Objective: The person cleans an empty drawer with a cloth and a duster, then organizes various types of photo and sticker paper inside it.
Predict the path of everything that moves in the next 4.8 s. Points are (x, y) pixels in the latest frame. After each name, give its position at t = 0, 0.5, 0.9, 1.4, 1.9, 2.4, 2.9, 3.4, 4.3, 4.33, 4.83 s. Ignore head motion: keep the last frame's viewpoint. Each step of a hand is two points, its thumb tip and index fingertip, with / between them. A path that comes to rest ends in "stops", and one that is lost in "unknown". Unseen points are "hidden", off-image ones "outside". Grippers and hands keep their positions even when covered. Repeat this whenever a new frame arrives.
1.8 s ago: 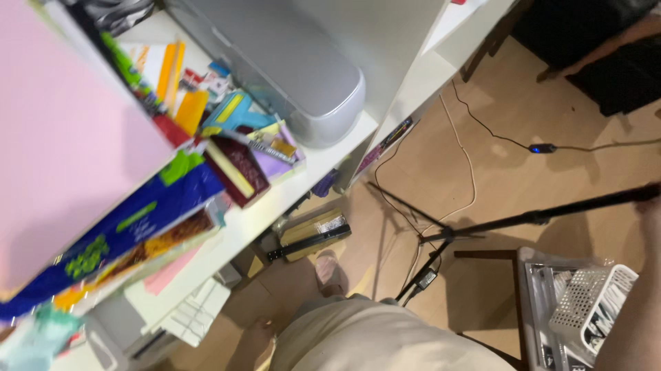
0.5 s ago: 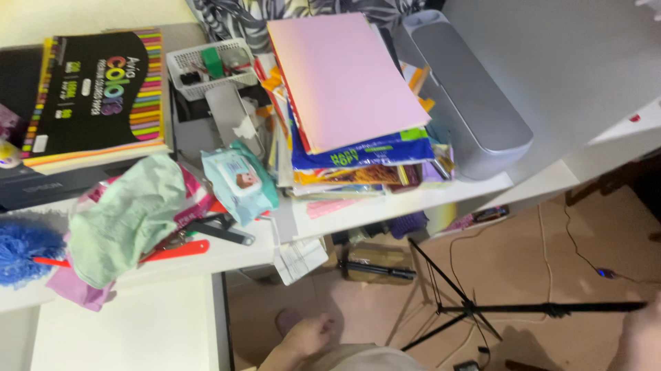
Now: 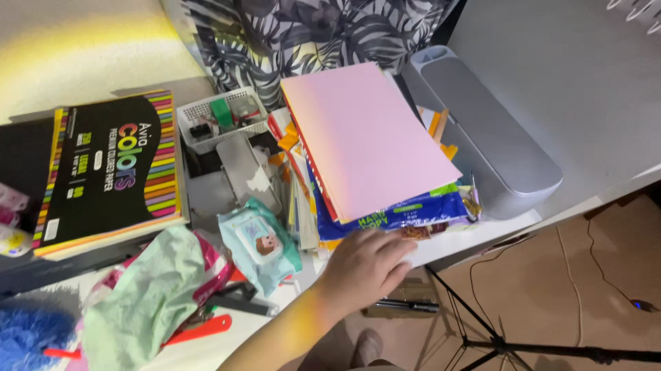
stack of pink and cream paper: (367, 136) (367, 136) (360, 131) (369, 124) (362, 125) (354, 127) stops
left hand: (410, 268)/(415, 253) (407, 207)/(388, 180) (395, 192)/(386, 190) (351, 228)/(343, 199) (333, 188)/(318, 167) (349, 214)/(346, 208) (354, 216)/(339, 207) (347, 177)/(343, 186) (354, 203)/(352, 177) (354, 206)/(348, 176) (339, 218)/(319, 184)

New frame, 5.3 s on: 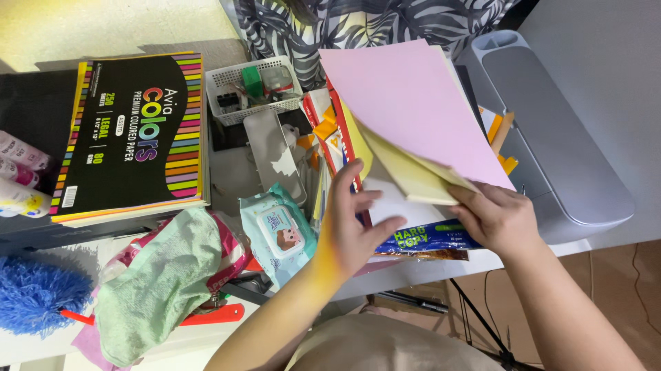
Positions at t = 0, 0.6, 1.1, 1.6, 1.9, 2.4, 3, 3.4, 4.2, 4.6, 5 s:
stack of pink and cream paper: (408, 118) (406, 119) (413, 104) (411, 116) (409, 116) (408, 108) (410, 109) (408, 133) (505, 1) (494, 6) outside
left hand: (403, 225)/(366, 178) (419, 207)/(390, 183) unknown
right hand: (453, 210)/(454, 196) (439, 231)/(449, 194) (479, 197)/(478, 184) (482, 199)/(467, 191) (451, 194)/(449, 199) (430, 202)/(435, 190) (449, 199)/(436, 197) (477, 189)/(486, 149) (565, 57)/(596, 41) (494, 121)/(515, 113) (397, 118)/(395, 133)

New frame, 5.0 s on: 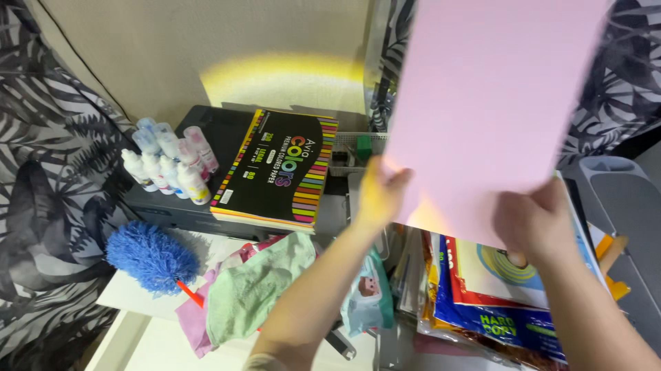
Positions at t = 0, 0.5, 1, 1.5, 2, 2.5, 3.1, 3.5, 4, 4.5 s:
stack of pink and cream paper: (491, 98) (294, 155) (287, 164) (290, 168) stops
Orange brand paper pack: (506, 263) (506, 263) (506, 263) (506, 263) (539, 221) (564, 186) (597, 174) (552, 201) (556, 179) (556, 185)
cream paper pack with orange header: hidden hidden hidden hidden hidden (516, 229) (602, 198) (529, 226) (559, 203) (556, 206)
white sheet of paper: hidden hidden hidden hidden hidden (520, 294) (520, 294) (536, 254) (545, 219) (546, 224)
black sheet: hidden hidden hidden hidden hidden hidden hidden (518, 271) (518, 242) (519, 247)
left hand: (408, 176)/(396, 170) (252, 172)/(238, 171) (238, 178)/(233, 176) (416, 251)/(425, 230) (504, 268)/(508, 264) (472, 291)/(488, 262) (493, 313)/(513, 264) (531, 255)/(533, 244) (486, 238)/(460, 220) (506, 232)/(490, 220)
right hand: (516, 213)/(513, 224) (314, 195)/(313, 190) (311, 201)/(325, 190) (494, 290)/(502, 249) (510, 294)/(517, 262) (587, 266)/(576, 249) (620, 263)/(642, 245) (551, 283)/(547, 263) (592, 273)/(587, 258) (588, 273)/(582, 261)

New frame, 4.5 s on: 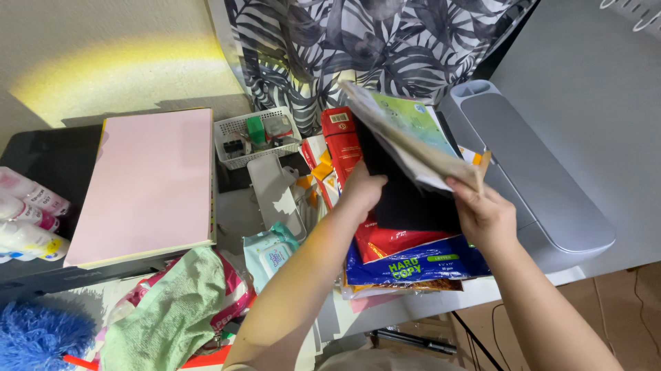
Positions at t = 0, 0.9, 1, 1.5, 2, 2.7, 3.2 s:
Orange brand paper pack: (411, 126) (399, 166) (401, 182) (395, 186) (440, 169) (368, 147) (387, 141)
cream paper pack with orange header: (415, 146) (334, 164) (332, 188) (332, 188) (338, 188) (344, 188) (324, 137)
white sheet of paper: (413, 165) (388, 237) stops
black sheet: (405, 191) (200, 186) (205, 191) (220, 198) (336, 170) (452, 207) (475, 201)
left hand: (390, 180)/(377, 173) (170, 254)/(154, 222) (172, 257)/(156, 226) (187, 259)/(173, 231) (307, 232)/(284, 218) (327, 151)/(327, 148) (310, 118)/(301, 95)
right hand: (458, 197)/(450, 189) (434, 247)/(415, 239) (421, 264)/(411, 257) (424, 251)/(422, 206) (450, 257)/(411, 240) (467, 269)/(474, 246) (479, 265)/(489, 241)

